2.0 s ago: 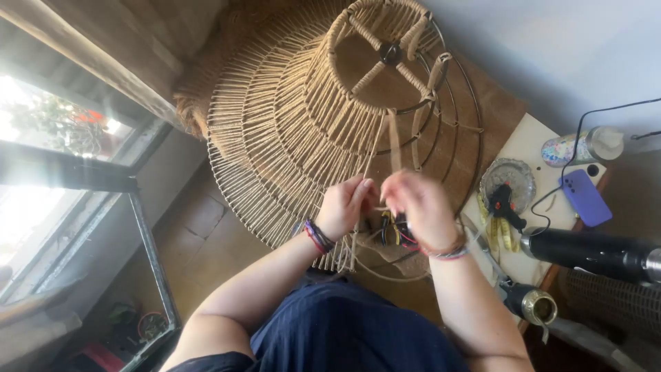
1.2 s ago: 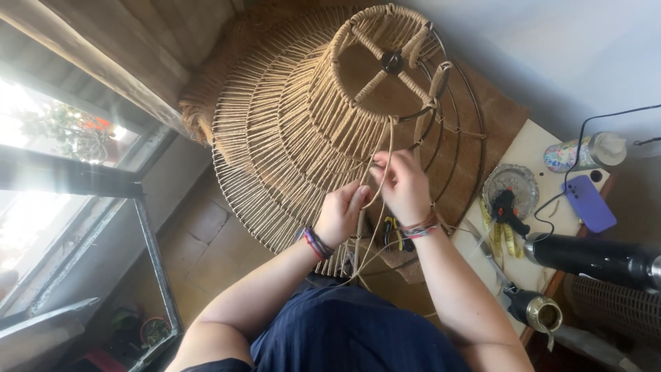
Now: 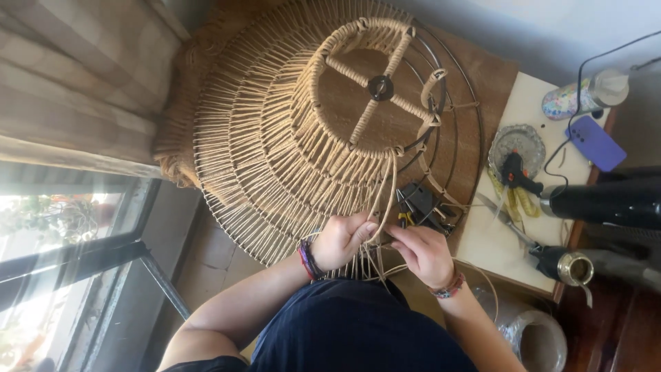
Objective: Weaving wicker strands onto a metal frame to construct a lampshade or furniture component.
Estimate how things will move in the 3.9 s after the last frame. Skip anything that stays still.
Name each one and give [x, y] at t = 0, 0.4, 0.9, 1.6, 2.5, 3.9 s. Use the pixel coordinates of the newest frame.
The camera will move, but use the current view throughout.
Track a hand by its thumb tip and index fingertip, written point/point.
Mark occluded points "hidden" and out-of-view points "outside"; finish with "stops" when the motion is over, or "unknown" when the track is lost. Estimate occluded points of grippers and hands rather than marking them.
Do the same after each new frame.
left hand: [373, 222]/[374, 234] [377, 217]/[377, 228] [372, 222]/[382, 238] [376, 219]/[382, 231] [367, 211]/[379, 226] [370, 209]/[373, 226]
right hand: [393, 244]/[389, 231] [397, 238]/[393, 219] [382, 240]/[383, 240] [385, 252]/[389, 260] [383, 240]/[390, 248] [405, 211]/[404, 241]

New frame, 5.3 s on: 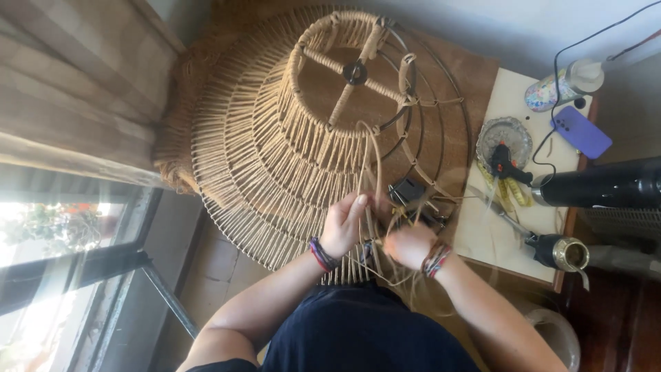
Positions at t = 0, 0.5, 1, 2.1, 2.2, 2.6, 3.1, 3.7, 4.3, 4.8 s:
long tan wicker strand: [376, 227] [376, 217] [370, 206] [381, 227] [370, 221] [371, 227] [372, 224] [373, 220] [362, 180] [360, 172]
left hand: [366, 196]/[378, 203] [358, 194]/[376, 208] [364, 195]/[375, 211] [362, 192]/[370, 201] [364, 195]/[375, 207] [355, 195]/[370, 202] [351, 213]/[362, 199] [365, 203]/[365, 183] [367, 205]/[360, 180] [368, 196]/[357, 179]
right hand: [388, 248]/[395, 254] [380, 237]/[389, 238] [370, 185]/[385, 165] [410, 190]/[385, 205] [386, 239]/[390, 248] [390, 217]/[382, 232] [395, 182]/[393, 161] [371, 174]/[374, 156] [359, 169]/[374, 156] [364, 173]/[354, 155]

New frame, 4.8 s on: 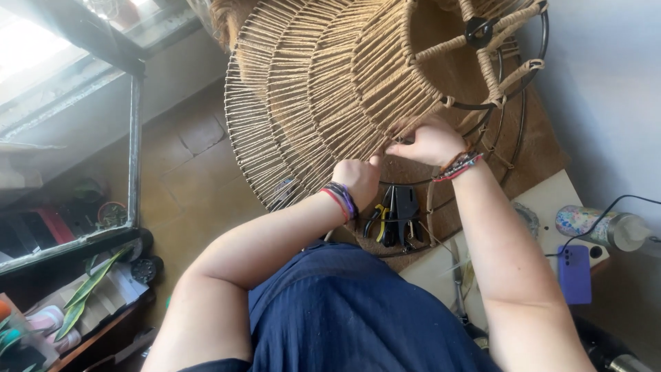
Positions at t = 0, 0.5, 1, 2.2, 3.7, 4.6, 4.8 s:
long tan wicker strand: [382, 151] [391, 143] [416, 120] [408, 145] [396, 172] [401, 187] [360, 222]
left hand: [369, 178]/[372, 156] [392, 168]/[389, 159] [397, 163]/[406, 127] [402, 157]/[398, 154] [393, 210]/[384, 209] [373, 211]/[366, 207] [375, 201]/[371, 216]
right hand: [387, 152]/[391, 131] [378, 146]/[403, 124] [417, 134]/[433, 83] [404, 150]/[409, 131] [436, 152]/[434, 148] [415, 202]/[400, 181] [345, 257]/[347, 271]

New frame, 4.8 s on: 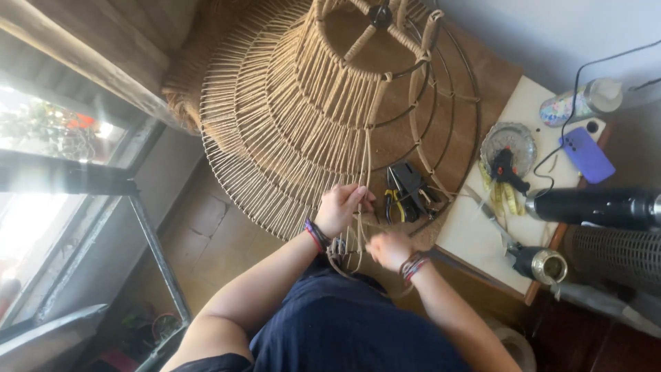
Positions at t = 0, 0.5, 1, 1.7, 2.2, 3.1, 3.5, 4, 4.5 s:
long tan wicker strand: [365, 212] [358, 220] [370, 194] [361, 224] [374, 195] [375, 208] [377, 211] [361, 220] [365, 226]
right hand: [368, 247]/[376, 258] [373, 244]/[379, 249] [374, 212]/[373, 207] [378, 251]/[383, 258] [370, 202]/[369, 204] [408, 170]/[385, 164] [403, 169]/[383, 166] [377, 229]/[372, 225] [381, 236]/[386, 245]

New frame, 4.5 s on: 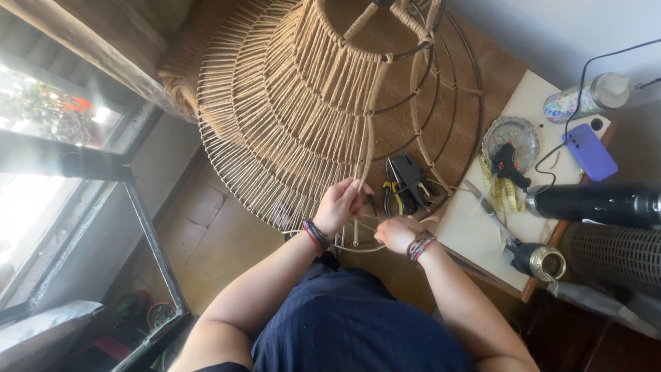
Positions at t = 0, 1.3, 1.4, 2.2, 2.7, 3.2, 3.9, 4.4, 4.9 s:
long tan wicker strand: [364, 222] [368, 184] [369, 199] [354, 212] [358, 203] [355, 183] [359, 181] [359, 173] [364, 151]
left hand: [355, 182]/[368, 193] [355, 185]/[361, 192] [356, 185]/[364, 193] [341, 199]/[350, 185] [339, 209]/[353, 190] [342, 208]/[352, 183] [357, 202]/[354, 188] [359, 203]/[351, 200] [359, 176]/[359, 172]
right hand: [379, 232]/[383, 241] [376, 193]/[363, 178] [415, 159]/[377, 146] [383, 209]/[371, 205] [369, 170]/[369, 148] [359, 177]/[372, 164] [363, 178]/[366, 173] [359, 171]/[360, 157] [365, 149]/[366, 144]

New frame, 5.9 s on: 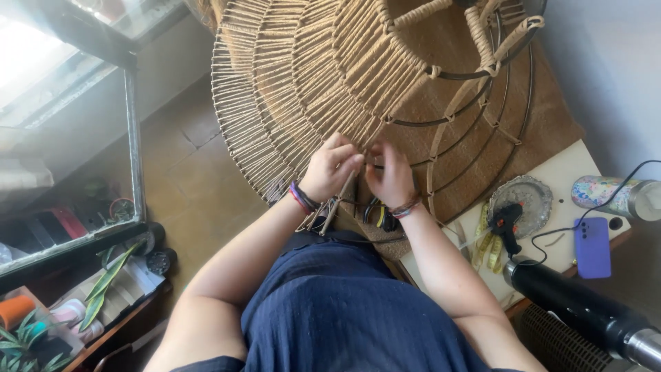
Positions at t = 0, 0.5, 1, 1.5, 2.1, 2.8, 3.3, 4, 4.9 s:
long tan wicker strand: [366, 157] [348, 178] [351, 193] [318, 221] [338, 203] [335, 203] [335, 205] [335, 208] [340, 247]
left hand: [361, 157]/[357, 167] [337, 198]/[332, 213] [336, 209]/[332, 209] [329, 189]/[331, 199] [327, 199]/[329, 205] [323, 204]/[331, 212] [324, 209]/[329, 212] [334, 206]/[338, 217] [331, 198]/[334, 214]
right hand: [366, 164]/[371, 147] [352, 158]/[367, 149] [391, 144]/[375, 157] [317, 253]/[321, 255] [344, 218]/[338, 229] [336, 222]/[338, 230] [354, 203]/[379, 180] [344, 248]/[344, 211] [330, 216]/[332, 221]

